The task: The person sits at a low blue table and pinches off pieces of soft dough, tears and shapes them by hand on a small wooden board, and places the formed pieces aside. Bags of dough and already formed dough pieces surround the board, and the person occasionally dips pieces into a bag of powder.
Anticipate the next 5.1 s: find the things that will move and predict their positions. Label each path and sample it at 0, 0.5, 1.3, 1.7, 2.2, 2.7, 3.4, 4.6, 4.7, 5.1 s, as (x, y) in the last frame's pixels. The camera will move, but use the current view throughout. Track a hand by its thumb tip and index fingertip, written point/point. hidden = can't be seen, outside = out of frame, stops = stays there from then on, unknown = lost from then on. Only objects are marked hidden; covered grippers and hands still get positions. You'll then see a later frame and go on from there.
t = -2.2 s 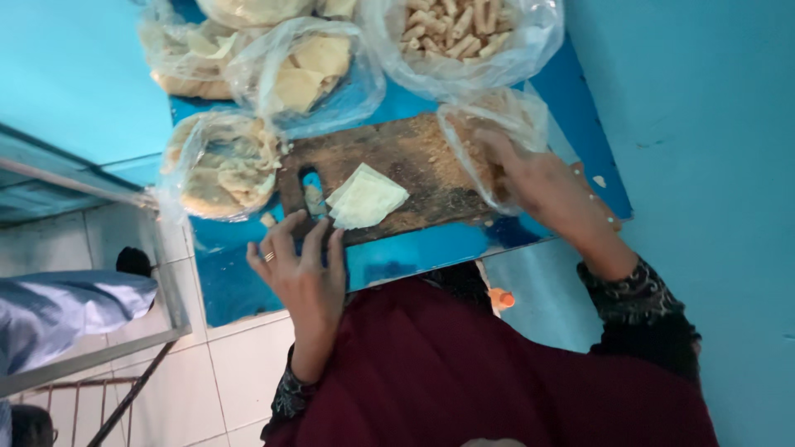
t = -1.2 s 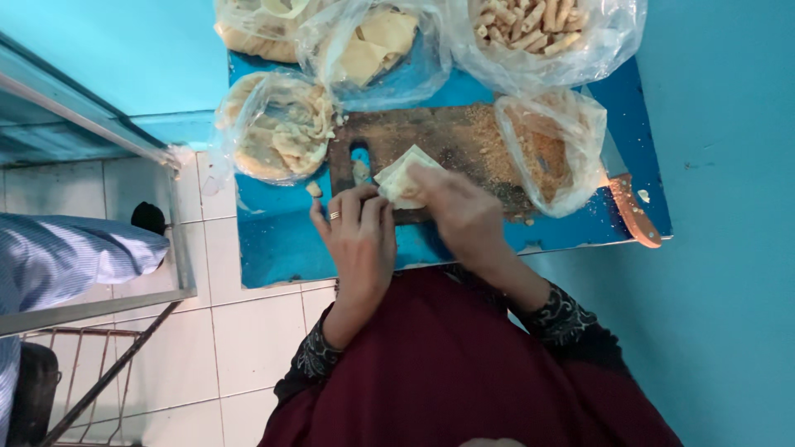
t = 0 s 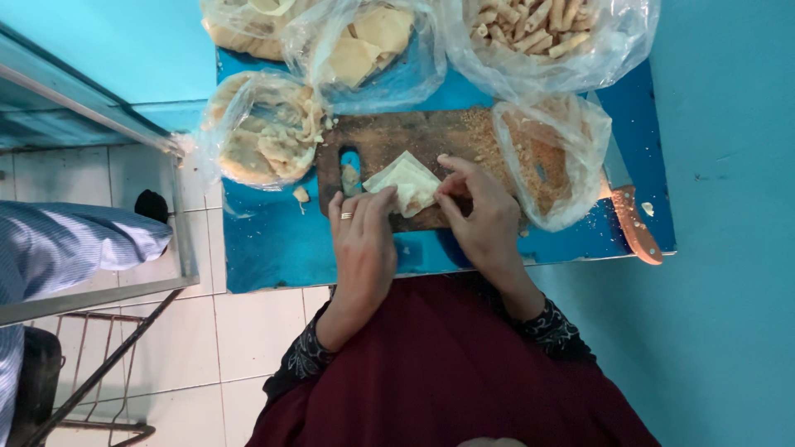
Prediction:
left hand: (386, 216)/(391, 190) (400, 203)/(395, 189) (400, 207)/(397, 198) (393, 218)/(397, 198) (394, 201)/(396, 192) (398, 193)/(392, 191) (391, 197)/(391, 189) (395, 217)/(396, 201) stops
right hand: (439, 193)/(443, 158) (440, 192)/(441, 157) (423, 198)/(429, 165) (419, 202)/(415, 190) (415, 211)/(411, 194) (413, 195)/(415, 190) (411, 200)/(412, 187) (419, 210)/(414, 197) (418, 210)/(414, 197) (414, 207)/(420, 193)

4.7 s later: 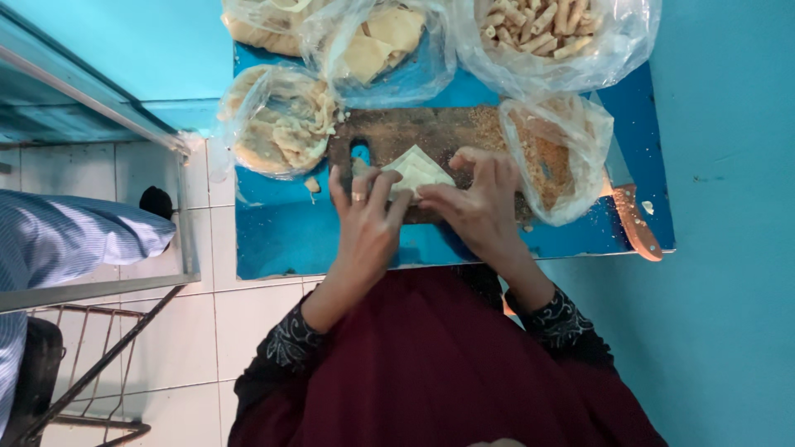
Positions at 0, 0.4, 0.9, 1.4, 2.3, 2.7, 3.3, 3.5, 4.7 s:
pale thin dough wrapper: (414, 187) (414, 184) (414, 188) (415, 182) (412, 166) (417, 176) (430, 196) (422, 190) hidden
left hand: (401, 207)/(404, 192) (402, 205)/(408, 196) (409, 206)/(408, 197) (411, 192)/(407, 192) (378, 186)/(365, 151) (378, 192)/(375, 165) (418, 194)/(408, 182) (417, 196)/(407, 183) (392, 186)/(384, 186)
right hand: (425, 202)/(423, 190) (422, 200)/(428, 186) (426, 209)/(423, 192) (422, 197)/(425, 185) (412, 169)/(421, 160) (424, 178)/(429, 161) (436, 196)/(433, 189) (432, 199)/(431, 189) (560, 191)/(554, 166)

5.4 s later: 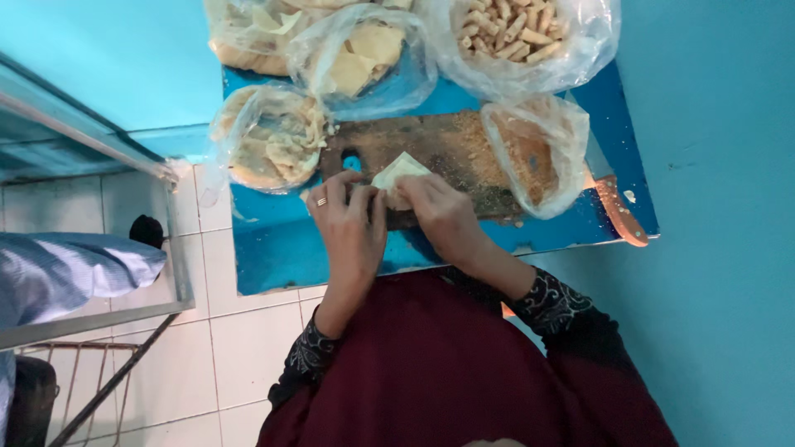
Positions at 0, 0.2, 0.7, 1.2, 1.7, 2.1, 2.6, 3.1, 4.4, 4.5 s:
left hand: (382, 193)/(375, 191) (385, 193)/(378, 193) (397, 196)/(397, 185) (396, 192)/(399, 174) (402, 191)/(396, 178) (399, 192)/(390, 181) (395, 197)/(388, 192) (394, 184)/(389, 177) (399, 183)/(397, 179) (400, 180)/(396, 175)
right hand: (401, 197)/(399, 183) (429, 194)/(419, 172) (441, 191)/(442, 162) (434, 193)/(436, 163) (434, 186)/(442, 155) (411, 191)/(410, 161) (421, 214)/(416, 153) (411, 182)/(406, 140) (413, 178)/(416, 150) (413, 182)/(414, 158)

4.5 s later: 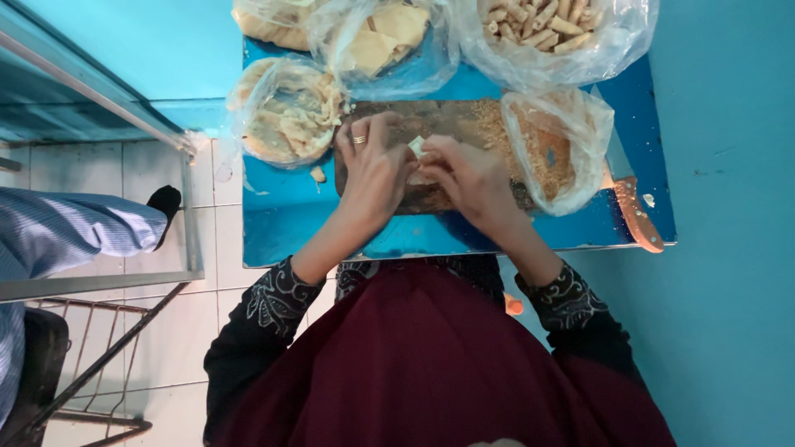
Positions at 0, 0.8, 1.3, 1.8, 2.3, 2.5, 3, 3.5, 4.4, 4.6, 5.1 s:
pale thin dough wrapper: (417, 149) (418, 149) (414, 146) (416, 143) (563, 16) hidden hidden hidden hidden hidden hidden
pale thin dough wrapper: (421, 178) (421, 178) (421, 178) (421, 178) (421, 178) (421, 178) (421, 178) (421, 178) (423, 161) (419, 161) (417, 154)
left hand: (414, 165)/(410, 160) (412, 166)/(409, 150) (401, 152)/(407, 123) (391, 169)/(381, 160) (393, 166)/(389, 159) (391, 163)/(388, 156) (384, 169)/(379, 149) (388, 167)/(385, 148) (406, 168)/(412, 140) (408, 169)/(417, 137) (408, 178)/(407, 165)
right hand: (427, 168)/(429, 143) (425, 165)/(429, 154) (425, 142)/(434, 136) (422, 152)/(415, 117) (584, 1)/outside (602, 59)/(608, 42) (554, 193)/(558, 163) (449, 171)/(463, 153) (445, 171)/(447, 137) (441, 170)/(450, 134) (426, 169)/(425, 161)

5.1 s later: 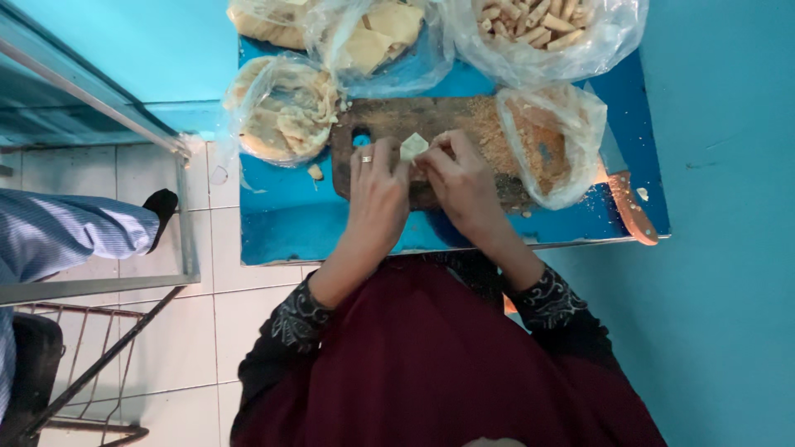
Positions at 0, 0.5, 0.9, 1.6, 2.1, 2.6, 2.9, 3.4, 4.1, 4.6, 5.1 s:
pale thin dough wrapper: (414, 150) (413, 149) (414, 148) (413, 143) (412, 141) (409, 133) (407, 136) (422, 181) (398, 172) (419, 179) hidden
left hand: (405, 175)/(404, 163) (407, 161)/(400, 153) (406, 158)/(401, 156) (406, 152)/(402, 146) (406, 147)/(400, 141) (358, 159)/(352, 122) (354, 170)/(350, 139) (405, 182)/(405, 167) (396, 179)/(395, 170) (400, 177)/(401, 176) (378, 178)/(370, 157)
right hand: (422, 166)/(422, 158) (416, 158)/(424, 150) (417, 155)/(421, 146) (414, 158)/(420, 145) (415, 150)/(419, 140) (412, 103)/(423, 98) (407, 139)/(406, 124) (423, 178)/(418, 156) (423, 191)/(402, 165) (424, 198)/(418, 149) (495, 23)/outside

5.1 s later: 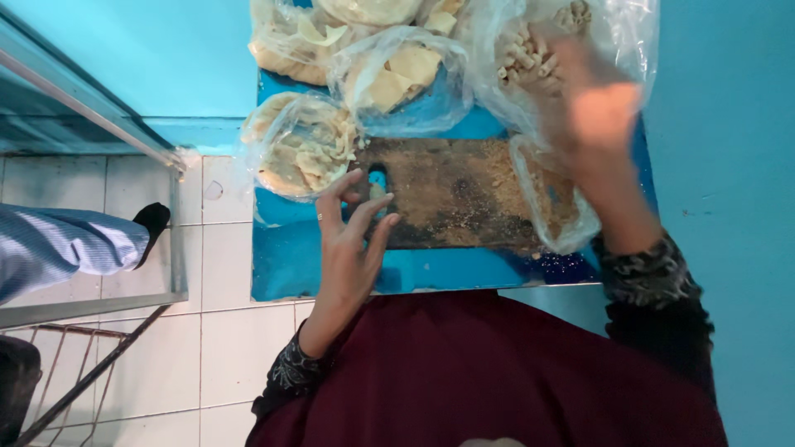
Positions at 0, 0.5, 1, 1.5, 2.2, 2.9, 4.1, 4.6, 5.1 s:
small stack of dough wrappers: hidden hidden hidden (500, 194) (494, 192) (440, 216) (363, 218) (411, 233) (417, 230)
pale thin dough wrapper: hidden hidden hidden hidden hidden hidden (505, 169) (425, 193) (425, 193)
left hand: (394, 218)/(388, 198) (384, 228)/(379, 211) (377, 232)/(372, 216) (366, 231)/(362, 216) (423, 235)/(425, 216) (419, 224)/(433, 209) (361, 220)/(355, 212) (417, 244)/(412, 237) (400, 239)/(400, 231)
right hand: (516, 79)/(540, 35) (413, 60)/(389, 17) (417, 64)/(411, 43) (511, 183)/(506, 175) (504, 181)/(497, 161) (453, 226)/(463, 206) (503, 180)/(525, 170) (423, 246)/(433, 225) (443, 232)/(455, 196)

